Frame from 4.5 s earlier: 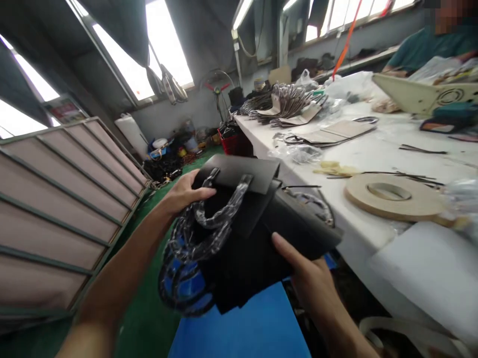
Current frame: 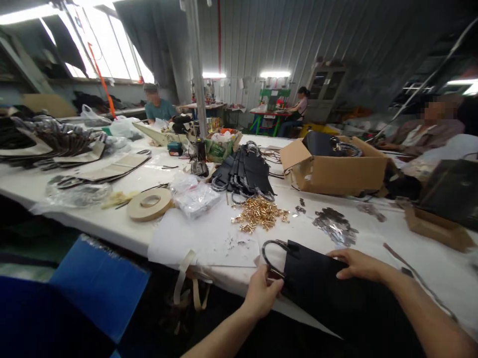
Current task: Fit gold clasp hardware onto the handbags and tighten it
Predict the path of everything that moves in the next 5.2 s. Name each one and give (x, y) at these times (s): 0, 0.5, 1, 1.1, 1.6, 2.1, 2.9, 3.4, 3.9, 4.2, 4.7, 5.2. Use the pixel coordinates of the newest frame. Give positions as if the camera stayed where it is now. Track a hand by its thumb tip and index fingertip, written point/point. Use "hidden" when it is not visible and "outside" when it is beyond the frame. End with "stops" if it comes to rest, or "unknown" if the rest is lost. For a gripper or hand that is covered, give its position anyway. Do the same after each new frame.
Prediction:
black handbag panel with two handles: (340, 296) (329, 287) (347, 297) stops
thin roll of tape: (191, 292) (191, 292) (191, 292) (191, 292) (191, 292) (184, 291) (188, 292) (186, 298) (197, 294) (201, 314) (203, 295) (205, 295)
left hand: (286, 282)/(280, 274) (237, 288)/(240, 276) (192, 251)/(194, 245) (196, 250)/(198, 244) (201, 248)/(202, 240) (200, 279)/(196, 272) (203, 277)/(203, 276) (205, 277)/(208, 286) (212, 289)/(216, 294) (210, 286)/(211, 294) (209, 269)/(207, 266) unknown
right hand: (338, 264)/(332, 254) (281, 259)/(280, 249) (248, 238)/(244, 231) (246, 236)/(242, 229) (262, 230)/(262, 224) (220, 269)/(215, 264) (218, 277)/(212, 270) (215, 275)/(213, 264) (216, 287)/(210, 287) (215, 290)/(212, 294) (255, 259)/(255, 263) (280, 249)/(278, 250)

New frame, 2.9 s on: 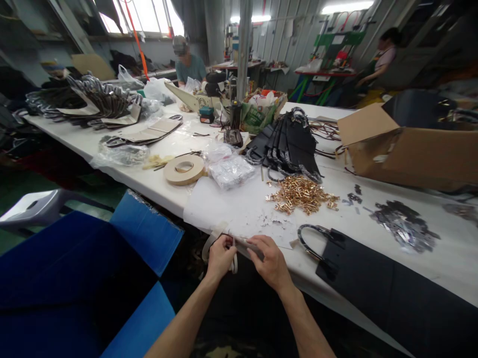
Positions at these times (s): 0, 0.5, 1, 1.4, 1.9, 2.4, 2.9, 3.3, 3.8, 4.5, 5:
thin roll of tape: (220, 255) (223, 261) (233, 261) (237, 279) (235, 261) (237, 262) stops
left hand: (235, 245)/(235, 244) (242, 247)/(244, 256) (251, 261)/(254, 266) (248, 257)/(246, 263) (244, 240)/(239, 236) unknown
right hand: (252, 249)/(246, 242) (254, 248)/(251, 237) (255, 260)/(249, 259) (256, 264)/(252, 267) (302, 242)/(298, 245) (338, 238)/(332, 237) (353, 244)/(347, 243) (355, 246)/(348, 245) (359, 247)/(353, 245) (362, 249)/(361, 246) (363, 249)/(362, 247)

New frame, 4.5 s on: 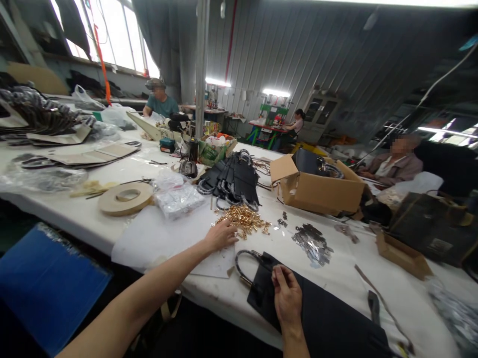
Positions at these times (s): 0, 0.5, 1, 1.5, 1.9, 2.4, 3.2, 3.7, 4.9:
gold clasp: hidden hidden (241, 235) (243, 257) (241, 256) (243, 260) (244, 261) (242, 259) (261, 284)
left hand: (237, 240)/(238, 232) (217, 237)/(220, 227) (245, 241)/(244, 239) (243, 259)/(239, 254) (238, 255)/(240, 250) (241, 261)/(244, 254) (242, 259)/(245, 255) (240, 255)/(245, 256) (256, 296)/(258, 281)
right hand: (277, 269)/(279, 267) (277, 270)/(279, 268) (280, 268)/(281, 267) (278, 268)/(278, 267) (252, 264)/(251, 263) (249, 260)/(248, 259) (247, 261)/(248, 257) (246, 263)/(242, 258) (260, 290)/(260, 285)

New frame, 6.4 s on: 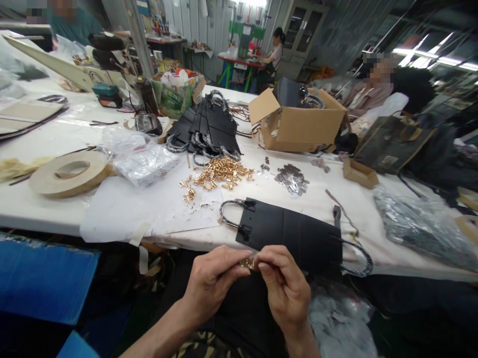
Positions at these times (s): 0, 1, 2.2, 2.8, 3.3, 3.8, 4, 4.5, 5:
gold clasp: (250, 265) (260, 273) (257, 218) (260, 216) (257, 217) (255, 216) (254, 216) (255, 221) (240, 222)
left hand: (247, 270)/(255, 255) (251, 277)/(260, 266) unknown
right hand: (259, 265)/(255, 262) (268, 266)/(255, 263) (260, 214)/(261, 214) (262, 215)/(263, 215) (260, 218)/(259, 217) (258, 218)/(255, 219) (258, 219)/(253, 217) (258, 224)/(254, 221) (255, 222)/(250, 221)

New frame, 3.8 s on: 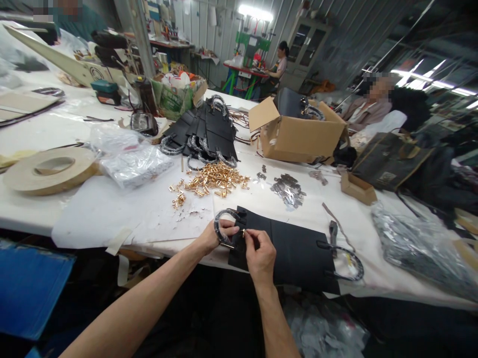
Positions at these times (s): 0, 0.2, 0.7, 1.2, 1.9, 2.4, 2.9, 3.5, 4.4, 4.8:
black handbag panel with two handles: (285, 250) (285, 250) (288, 255) (287, 252) (251, 249) (250, 246) (249, 249) (252, 247) stops
gold clasp: (243, 232) (243, 232) (244, 237) (228, 238) (204, 239) (194, 247) stops
gold clasp: hidden hidden hidden hidden hidden (222, 193) (217, 211) (223, 209) (217, 214) (215, 215)
left hand: (242, 229)/(234, 237) (242, 231)/(232, 237) (240, 236)/(233, 239) (241, 233)/(233, 239) (206, 233)/(197, 240) (172, 219)/(172, 214) (193, 216)/(202, 213) (196, 220)/(205, 229) (208, 219)/(206, 221) (197, 232)/(208, 225)
right hand: (249, 232)/(246, 233) (249, 233)/(244, 230) (249, 238)/(245, 235) (245, 236)/(241, 234) (224, 196)/(223, 195) (220, 194)/(219, 194) (217, 213)/(220, 211) (224, 211)/(226, 208) (219, 214)/(220, 212) (217, 215)/(218, 213)

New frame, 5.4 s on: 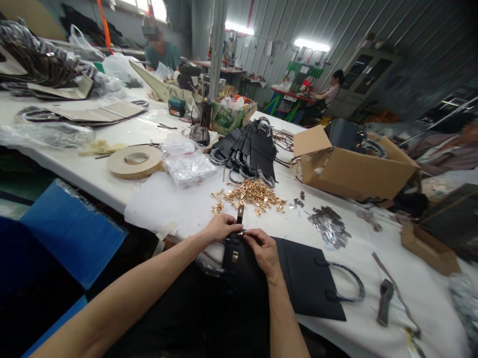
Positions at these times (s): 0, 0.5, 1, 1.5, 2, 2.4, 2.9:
black handbag panel with two handles: (284, 276) (282, 275) (282, 275) (285, 274) (282, 274) (282, 273) (281, 262)
small gold fitting: hidden hidden hidden hidden (258, 207) (260, 219) (271, 239)
left hand: (244, 226)/(232, 232) (244, 226)/(235, 233) (243, 227)/(234, 233) (242, 228)/(235, 234) (242, 228)/(236, 233) (242, 228)/(237, 233) (254, 213)/(256, 205)
right hand: (246, 236)/(245, 234) (244, 237)/(240, 235) (241, 238)/(235, 237) (240, 247)/(230, 238) (256, 207)/(254, 207) (256, 218)/(255, 217) (272, 236)/(275, 234)

